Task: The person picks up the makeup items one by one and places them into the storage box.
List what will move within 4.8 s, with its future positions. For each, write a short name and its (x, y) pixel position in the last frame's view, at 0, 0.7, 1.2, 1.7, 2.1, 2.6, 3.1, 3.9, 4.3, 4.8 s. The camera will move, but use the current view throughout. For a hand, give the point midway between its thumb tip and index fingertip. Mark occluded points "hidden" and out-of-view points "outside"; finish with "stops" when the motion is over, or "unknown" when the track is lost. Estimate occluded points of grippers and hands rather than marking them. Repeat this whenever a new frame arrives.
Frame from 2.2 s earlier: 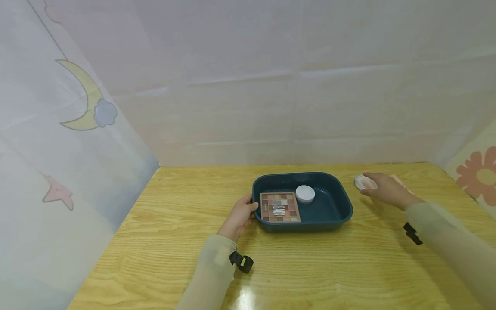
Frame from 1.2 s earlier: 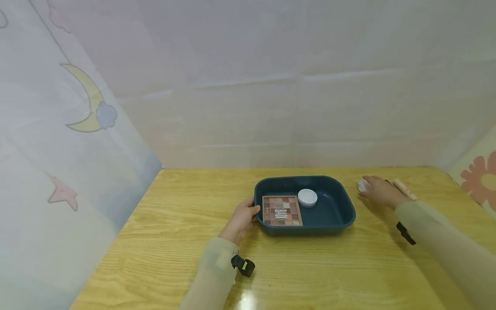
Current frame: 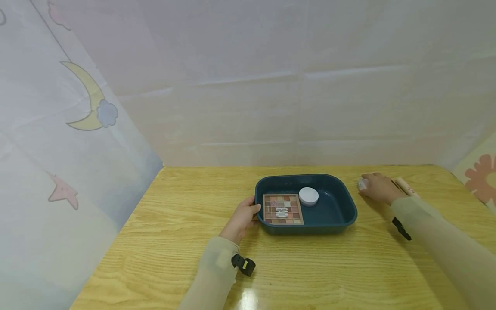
round powder compact with clear lid: hidden (364, 185) (367, 186) (368, 185) (370, 184) (367, 187) (361, 189) (351, 190) (345, 190) (338, 189)

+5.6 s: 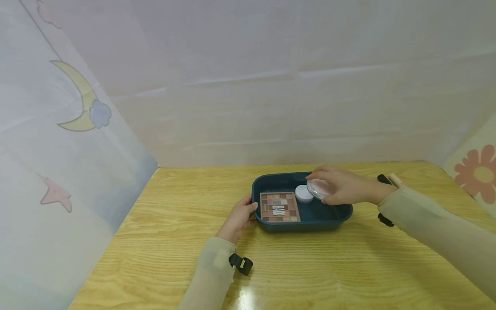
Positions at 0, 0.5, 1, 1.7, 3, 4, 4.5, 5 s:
round powder compact with clear lid: (321, 189) (315, 195) (313, 199) (311, 206) (311, 213) stops
right hand: (320, 190) (315, 198) (313, 204) (313, 209) (313, 214) (312, 213) (311, 207) (322, 190)

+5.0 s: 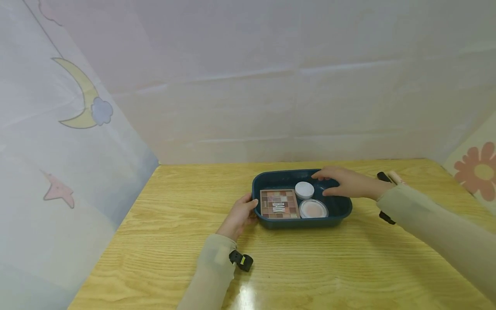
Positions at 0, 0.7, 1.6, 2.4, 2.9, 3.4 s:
right hand: (323, 187) (343, 180) (372, 186) (397, 187) (405, 191) (409, 190)

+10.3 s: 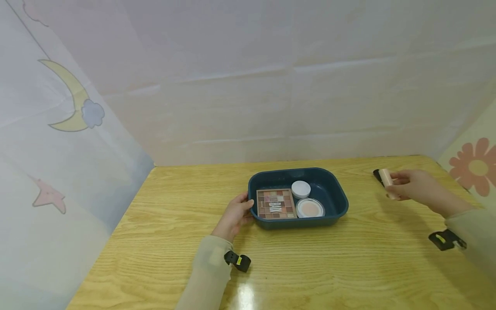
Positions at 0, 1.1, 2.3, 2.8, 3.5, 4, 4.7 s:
beige makeup tube: (388, 183) (373, 185) (354, 177) (343, 177) (330, 176) (324, 182) (324, 190)
right hand: (395, 181) (380, 182) (358, 174) unknown

